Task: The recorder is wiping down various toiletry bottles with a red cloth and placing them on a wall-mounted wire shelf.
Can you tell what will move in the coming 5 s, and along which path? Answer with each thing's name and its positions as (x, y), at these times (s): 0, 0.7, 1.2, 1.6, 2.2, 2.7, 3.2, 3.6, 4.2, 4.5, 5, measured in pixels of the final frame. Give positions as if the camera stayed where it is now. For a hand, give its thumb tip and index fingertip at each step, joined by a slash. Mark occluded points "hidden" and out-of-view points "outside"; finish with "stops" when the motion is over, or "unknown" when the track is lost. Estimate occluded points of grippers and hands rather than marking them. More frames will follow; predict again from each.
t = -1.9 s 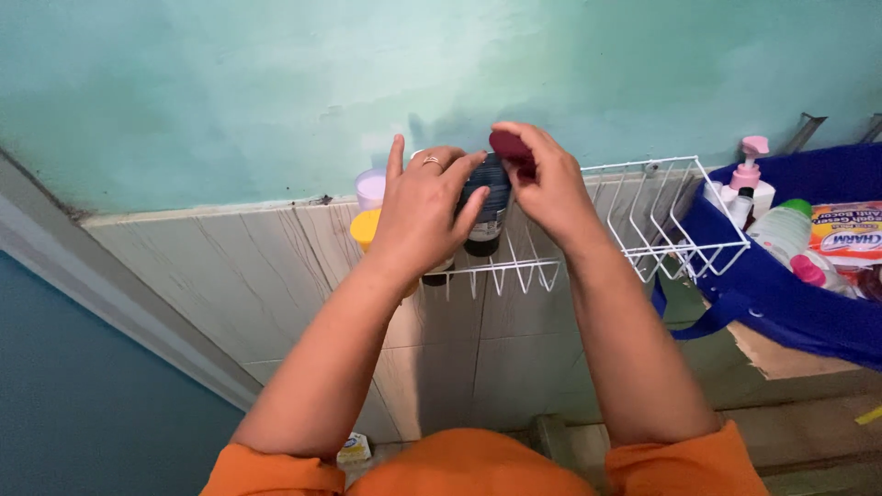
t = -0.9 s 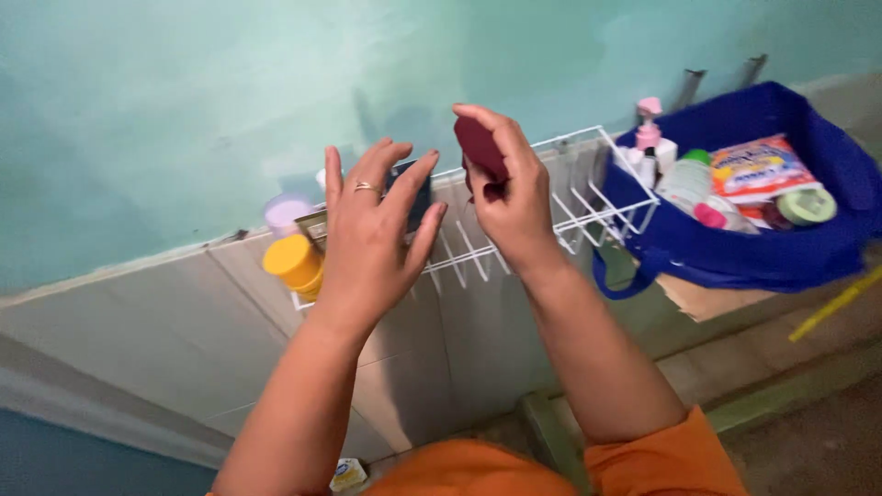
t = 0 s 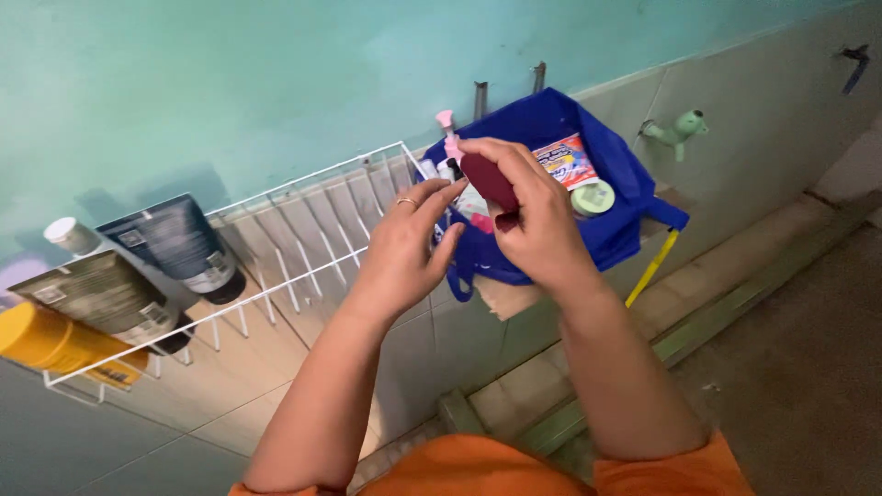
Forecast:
dark red cloth: (491, 186) (520, 201) (546, 193) (548, 200) (551, 187) (575, 172) (503, 234) (401, 302) (251, 348) (218, 343) (166, 405)
white bottle with green cap: (466, 201) (466, 201) (501, 197) (501, 196) (490, 162) (471, 148) (472, 208) (401, 238) (280, 284) (277, 307) (214, 332)
left hand: (459, 230)/(463, 181) (501, 215)/(493, 178) (509, 227)/(501, 174) (503, 226)/(496, 178) (489, 201)/(485, 128) (473, 176)/(452, 115) (470, 249)/(451, 172) (392, 280)/(384, 206) (277, 327)/(302, 266) (232, 354)/(266, 298) (128, 405)/(210, 310)
right hand: (501, 203)/(469, 142) (533, 223)/(499, 167) (562, 205)/(546, 167) (566, 203)/(551, 176) (569, 201)/(547, 150) (562, 166)/(561, 132) (504, 255)/(511, 170) (415, 321)/(389, 270) (272, 374)/(228, 328) (244, 346)/(193, 300) (183, 429)/(134, 375)

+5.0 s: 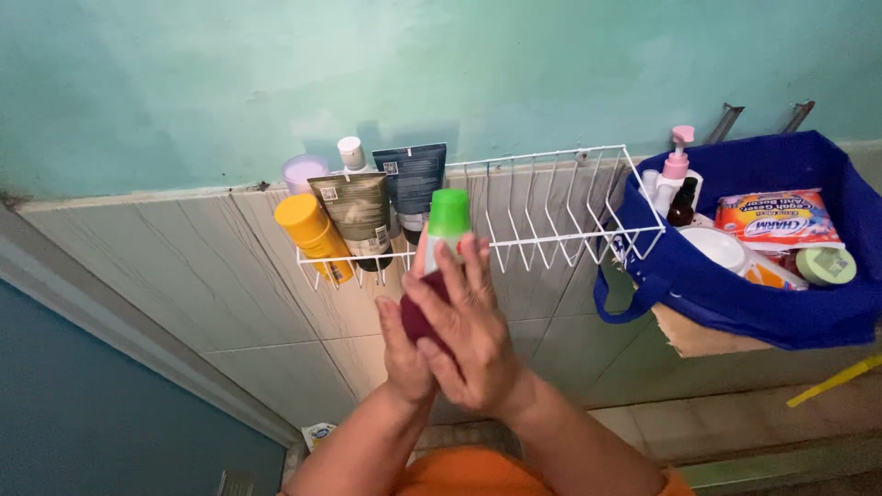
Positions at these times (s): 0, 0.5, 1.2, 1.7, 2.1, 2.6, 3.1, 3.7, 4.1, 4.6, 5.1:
dark red cloth: (423, 310) (427, 277) (396, 318) (421, 286) (449, 256) (416, 289) (397, 339) (413, 335) (474, 267) (438, 301) (404, 342)
white bottle with green cap: (441, 265) (441, 301) (417, 275) (430, 297) (449, 316) (432, 298) (414, 281) (422, 282) (451, 324) (430, 301) (419, 279)
left hand: (379, 300)/(449, 245) (402, 310)/(439, 267) (373, 300)/(412, 248) (394, 303)/(428, 252) (416, 309)/(444, 267) (395, 303)/(438, 274) (361, 299)/(408, 243) (393, 300)/(415, 249) (426, 318)/(459, 264) (399, 308)/(434, 261) (383, 287)/(393, 233)
right hand: (425, 334)/(413, 277) (437, 300)/(428, 238) (406, 344)/(397, 275) (430, 309)/(429, 245) (460, 267)/(464, 202) (422, 300)/(419, 242) (397, 363)/(393, 302) (414, 357)/(414, 293) (478, 277)/(489, 207) (446, 324)/(454, 262) (397, 363)/(391, 313)

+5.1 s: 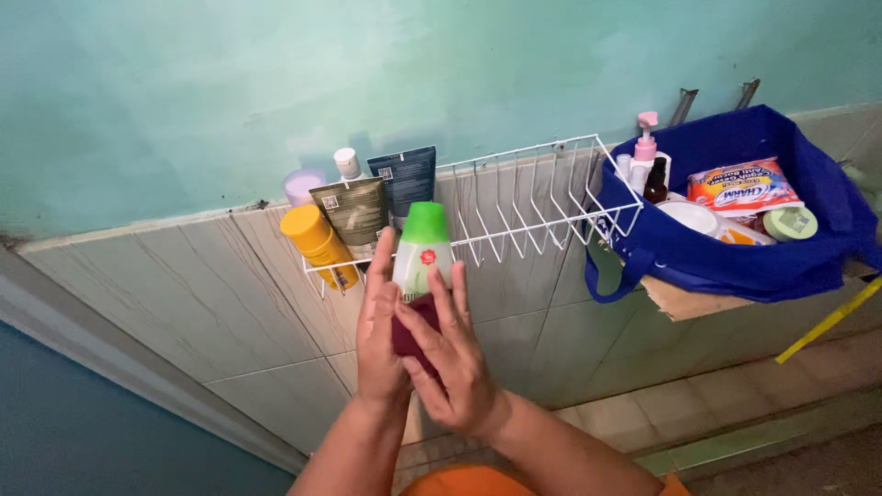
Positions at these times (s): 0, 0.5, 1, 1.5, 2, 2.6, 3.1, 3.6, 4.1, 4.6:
dark red cloth: (415, 332) (457, 285) (431, 314) (406, 334) (432, 300) (382, 340) (441, 277) (474, 283) (412, 349) (450, 299)
white bottle with green cap: (422, 273) (449, 310) (444, 315) (434, 284) (446, 305) (407, 275) (437, 333) (452, 339) (408, 292) (448, 310)
left hand: (389, 283)/(392, 232) (426, 296)/(447, 259) (411, 323)/(449, 285) (399, 308)/(440, 282) (426, 319)/(452, 279) (366, 341)/(356, 288) (409, 307)/(442, 287) (418, 320)/(460, 316) (372, 295)/(407, 261) (413, 299)/(442, 261)
right hand: (410, 354)/(401, 305) (469, 298)/(465, 239) (433, 327)/(419, 287) (402, 356)/(387, 313) (430, 320)/(407, 279) (387, 364)/(366, 323) (446, 299)/(444, 232) (489, 295)/(490, 225) (414, 365)/(412, 315) (456, 321)/(453, 256)

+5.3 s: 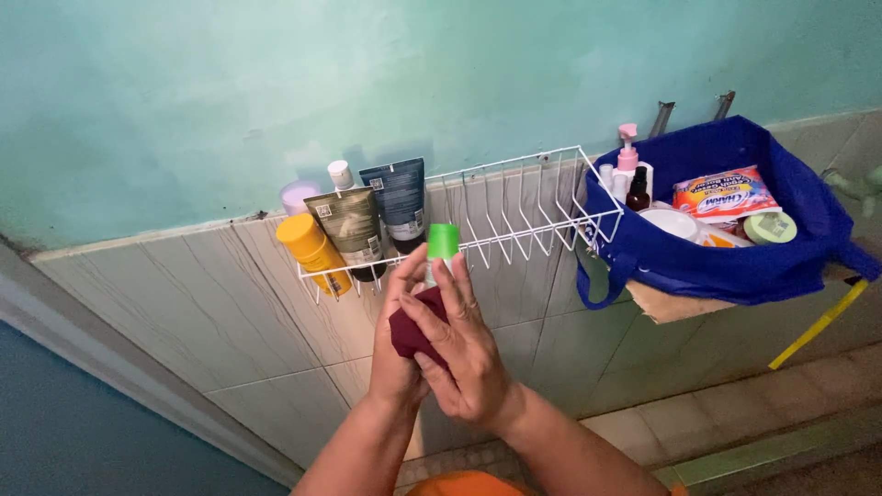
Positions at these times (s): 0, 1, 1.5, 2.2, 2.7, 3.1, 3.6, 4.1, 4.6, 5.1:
dark red cloth: (416, 327) (450, 275) (431, 290) (431, 266) (413, 295) (407, 303) (445, 259) (441, 273) (431, 287) (403, 319)
white bottle with green cap: (437, 282) (447, 327) (439, 316) (435, 319) (426, 296) (416, 277) (439, 302) (441, 290) (435, 278) (421, 268)
left hand: (419, 287)/(429, 248) (424, 295)/(452, 268) (412, 298)/(441, 271) (413, 297)/(438, 257) (404, 286)/(426, 248) (385, 279)/(418, 242) (417, 281)/(448, 238) (413, 265)/(438, 237) (405, 264)/(423, 231) (401, 266)/(402, 226)
right hand: (419, 348)/(407, 297) (458, 276)/(453, 221) (442, 292)/(435, 236) (445, 269)/(439, 211) (427, 298)/(420, 239) (426, 310)/(413, 259) (457, 264)/(461, 200) (456, 273)/(451, 214) (446, 295)/(445, 235) (413, 338)/(403, 286)

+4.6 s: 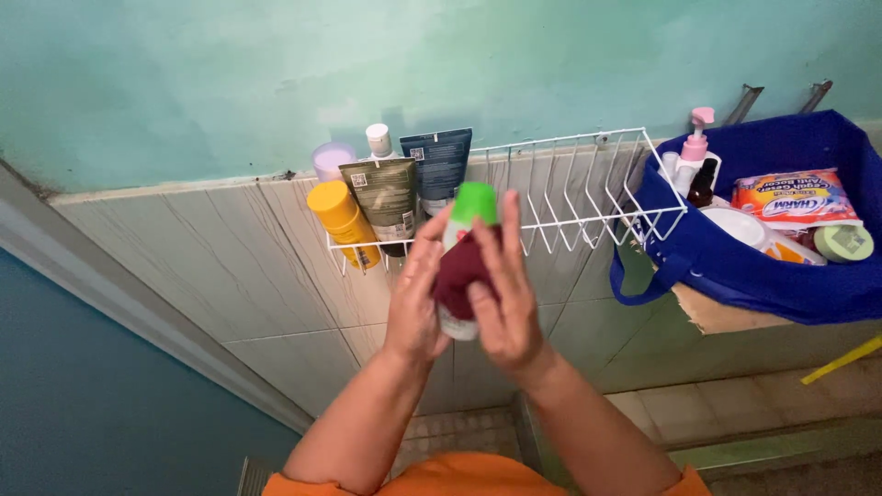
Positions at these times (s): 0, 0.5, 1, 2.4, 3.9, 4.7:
dark red cloth: (463, 273) (428, 303) (466, 266) (434, 295) (479, 258) (450, 271)
white bottle with green cap: (464, 260) (449, 247) (470, 273) (446, 242) (460, 294) (441, 267)
left hand: (434, 243)/(455, 207) (429, 243)/(432, 199) (449, 267)/(482, 240) (422, 251)/(448, 216) (441, 275)/(474, 228) (417, 257)/(451, 224)
right hand: (479, 282)/(485, 217) (435, 323)/(432, 268) (483, 268)/(489, 204) (455, 320)/(441, 283) (484, 273)/(490, 227) (469, 299)/(455, 249)

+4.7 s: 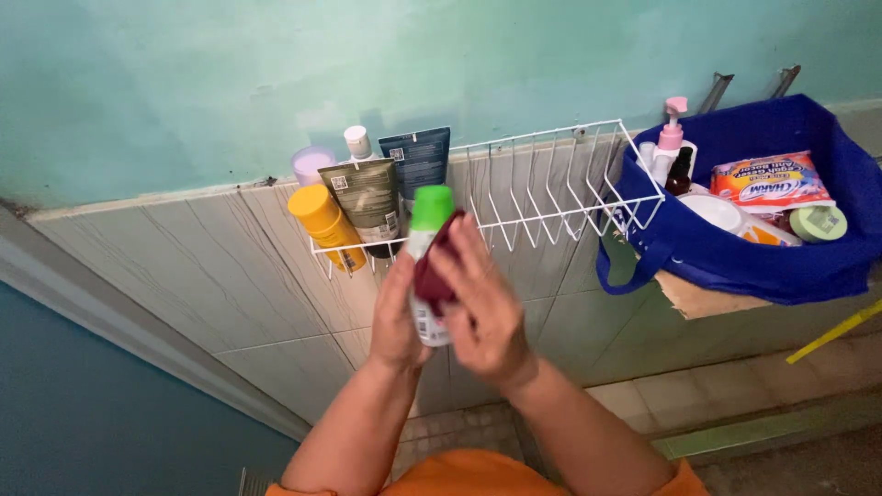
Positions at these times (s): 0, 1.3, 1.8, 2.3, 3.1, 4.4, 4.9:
dark red cloth: (437, 270) (419, 287) (448, 259) (437, 247) (455, 257) (428, 286) (467, 230)
white bottle with green cap: (429, 267) (425, 270) (447, 312) (436, 286) (445, 255) (426, 234) (456, 282)
left hand: (403, 258)/(438, 223) (406, 266)/(418, 228) (415, 280)/(448, 236) (402, 251)/(439, 228) (420, 238)/(444, 204) (393, 236)/(437, 209) (425, 256)/(454, 225)
right hand: (457, 297)/(440, 248) (433, 327)/(416, 283) (469, 277)/(452, 229) (459, 280)/(440, 230) (470, 272)/(458, 245) (451, 308)/(425, 285) (482, 237)/(479, 208)

